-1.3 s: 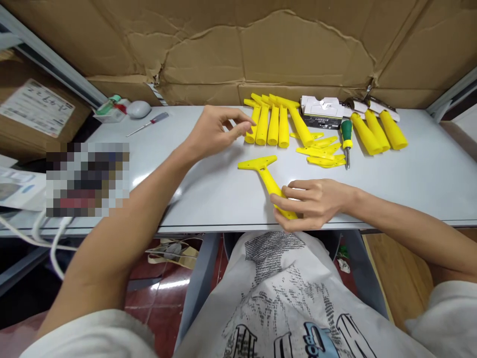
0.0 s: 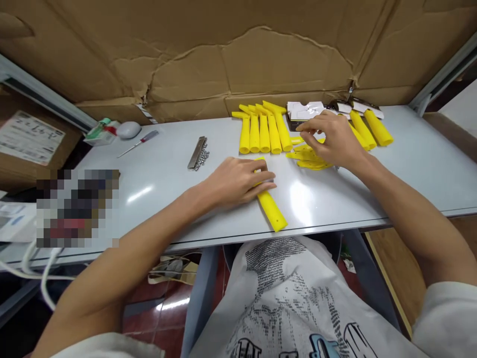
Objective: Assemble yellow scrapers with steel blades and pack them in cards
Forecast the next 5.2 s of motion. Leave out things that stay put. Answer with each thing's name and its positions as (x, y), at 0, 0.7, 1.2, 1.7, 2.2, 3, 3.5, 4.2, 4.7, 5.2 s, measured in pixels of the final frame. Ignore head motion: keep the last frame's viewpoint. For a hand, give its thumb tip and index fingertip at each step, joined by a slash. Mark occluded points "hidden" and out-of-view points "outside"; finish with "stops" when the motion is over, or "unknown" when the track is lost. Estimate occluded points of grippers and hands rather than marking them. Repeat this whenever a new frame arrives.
yellow scraper handle: (267, 201) (256, 180) (252, 178) (252, 178) (252, 178) (252, 178) (252, 178) (252, 178) (252, 178) (264, 177)
steel scraper blade: hidden hidden hidden (201, 151) (206, 126) (270, 144) (272, 142) (276, 143) (282, 141) (301, 138)
left hand: (271, 183)/(270, 180) (253, 184)/(265, 184) (217, 153)/(204, 146) (205, 155)/(197, 144) (220, 127)/(207, 121) (257, 153)/(263, 148) (263, 149)/(260, 136) (264, 159)/(259, 141) (268, 169)/(268, 152) (268, 181)/(277, 171)
right hand: (303, 134)/(296, 134) (286, 200)/(270, 172) (294, 161)/(282, 165) (292, 161)/(281, 162) (289, 149)/(282, 149) (285, 148)/(288, 150) (288, 148)/(284, 138) (293, 144)/(295, 130) (295, 142)/(302, 110) (293, 132)/(311, 136)

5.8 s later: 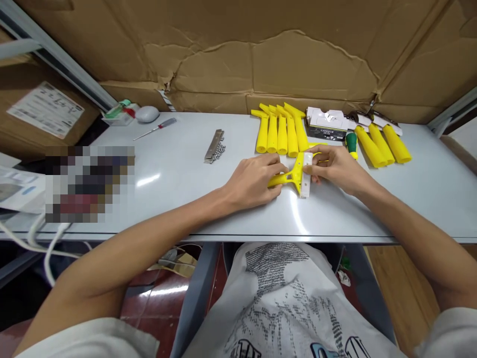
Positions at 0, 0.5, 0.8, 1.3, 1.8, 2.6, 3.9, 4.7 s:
yellow scraper handle: (276, 180) (269, 184) (267, 185) (264, 188) (260, 185) (259, 185) (260, 176) (264, 175)
steel scraper blade: (306, 175) (300, 183) (299, 188) (299, 191) (297, 186) (297, 186) (305, 174) (303, 168)
yellow clamp plate: hidden hidden hidden hidden hidden (319, 156) (301, 170) (296, 168)
left hand: (276, 181)/(284, 173) (274, 183)/(281, 180) (275, 188)/(279, 185) (285, 195)/(292, 191) (277, 190)/(292, 197) (275, 189)/(290, 195) (281, 175)/(290, 178) (294, 175)/(293, 148)
right hand: (293, 173)/(300, 156) (297, 178)/(289, 161) (295, 183)/(293, 169) (296, 181)/(295, 172) (330, 176)/(329, 166) (325, 159)/(326, 161) (293, 171)/(307, 169) (286, 171)/(306, 181)

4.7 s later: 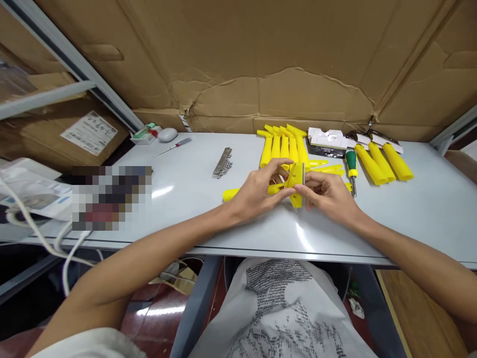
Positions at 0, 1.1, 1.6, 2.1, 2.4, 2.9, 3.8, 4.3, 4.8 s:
yellow scraper handle: (267, 191) (267, 189) (269, 191) (271, 189) (275, 191) (272, 194) (269, 197) (263, 202) (266, 206)
steel scraper blade: (303, 185) (297, 185) (299, 188) (297, 197) (300, 199) (298, 204) (299, 200) (299, 201) (301, 208)
yellow clamp plate: (297, 185) (291, 184) (293, 188) (291, 195) (294, 197) (292, 202) (293, 198) (294, 200) (296, 207)
few small metal screws: hidden hidden hidden hidden hidden hidden (232, 167) (246, 166) (247, 180)
left hand: (295, 191)/(293, 166) (296, 193)/(285, 177) (290, 197)/(286, 183) (286, 198)/(289, 186) (287, 201)/(290, 196) (285, 201)/(285, 191) (290, 202)/(289, 195) (288, 206)/(285, 198) (290, 212)/(286, 202)
right hand: (286, 188)/(307, 198) (286, 186)/(302, 186) (284, 195)/(299, 196) (340, 152)/(341, 157) (253, 158)/(246, 164) (217, 174)/(219, 165) (244, 164)/(237, 166) (255, 160)/(247, 163) (259, 178)/(250, 179)

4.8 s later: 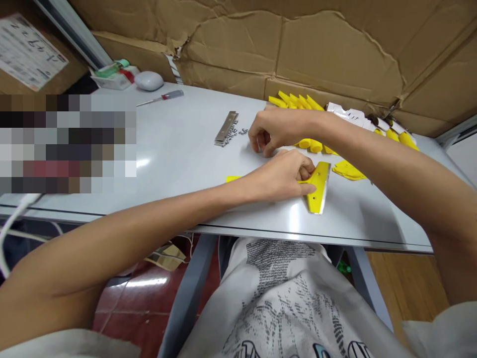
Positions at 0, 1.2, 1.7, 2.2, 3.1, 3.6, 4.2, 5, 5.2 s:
yellow scraper handle: (282, 184) (282, 188) (283, 190) (253, 110) (240, 85) (250, 108) (283, 142) (299, 166) (302, 166)
steel scraper blade: (326, 188) (328, 194) (328, 199) (303, 51) (258, 11) (284, 61) (322, 123) (337, 166) (337, 168)
yellow clamp plate: (318, 187) (320, 193) (321, 197) (290, 56) (253, 27) (277, 69) (313, 125) (328, 165) (329, 166)
few small metal screws: (259, 152) (266, 161) (266, 161) (266, 161) (266, 161) (267, 164) stops
left hand: (308, 192)/(309, 181) (311, 195)/(310, 192) (313, 198)/(312, 192) (311, 97)/(290, 79) (265, 30)/(248, 37) (296, 86)/(275, 78) (329, 146)/(311, 134) (334, 180)/(314, 154) (341, 183)/(314, 156)
right hand: (270, 152)/(260, 153) (253, 132)/(245, 137) (258, 136)/(252, 140) (264, 147)/(260, 151) (247, 130)/(242, 132) (272, 164)/(268, 166) (326, 124)/(333, 131) (310, 143)/(320, 157) (309, 144)/(320, 158)

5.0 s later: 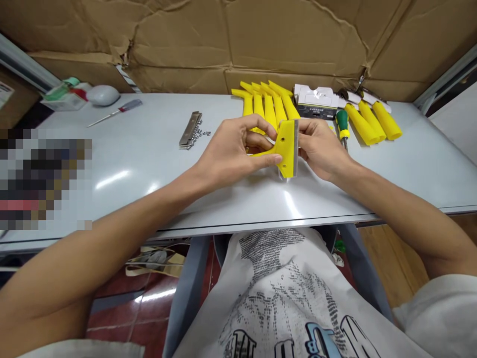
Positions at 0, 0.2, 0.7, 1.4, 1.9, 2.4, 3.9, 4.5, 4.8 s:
yellow scraper handle: (257, 155) (259, 155) (262, 152) (202, 115) (205, 111) (219, 148) (255, 154) (256, 154) (257, 159)
steel scraper blade: (296, 148) (295, 150) (293, 146) (228, 68) (226, 78) (257, 113) (288, 149) (289, 147) (291, 146)
yellow clamp plate: (287, 148) (286, 150) (284, 146) (220, 75) (218, 83) (249, 117) (280, 151) stops
left hand: (293, 163)/(273, 140) (299, 165)/(273, 142) (286, 163)/(269, 139) (253, 79)/(221, 72) (245, 90)/(222, 81) (269, 129)/(245, 113) (291, 157)/(279, 152) (302, 156)/(276, 150) (299, 151)/(279, 151)
right hand: (264, 129)/(283, 142) (264, 130)/(284, 143) (278, 109)/(289, 141) (259, 153)/(254, 159) (246, 151)/(242, 158) (278, 140)/(272, 146) (278, 145)/(274, 149) (277, 147)/(277, 148) (272, 153)/(286, 127)

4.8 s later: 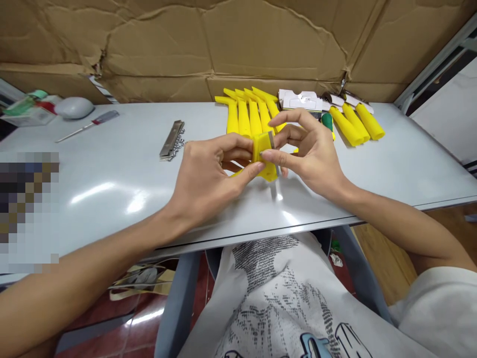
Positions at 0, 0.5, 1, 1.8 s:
yellow scraper handle: (240, 169) (233, 176) (207, 167) (220, 162)
steel scraper blade: (274, 153) (274, 163) (275, 154) (283, 175)
yellow clamp plate: (265, 156) (266, 163) (267, 152) (277, 175)
green and yellow screwdriver: (327, 124) (327, 124) (334, 103) (343, 75)
left hand: (281, 159)/(264, 158) (277, 163)/(264, 161) (271, 158)/(263, 169) (273, 174)/(273, 175)
right hand: (253, 163)/(269, 134) (248, 165)/(272, 148) (261, 167)/(275, 150) (334, 75)/(357, 27)

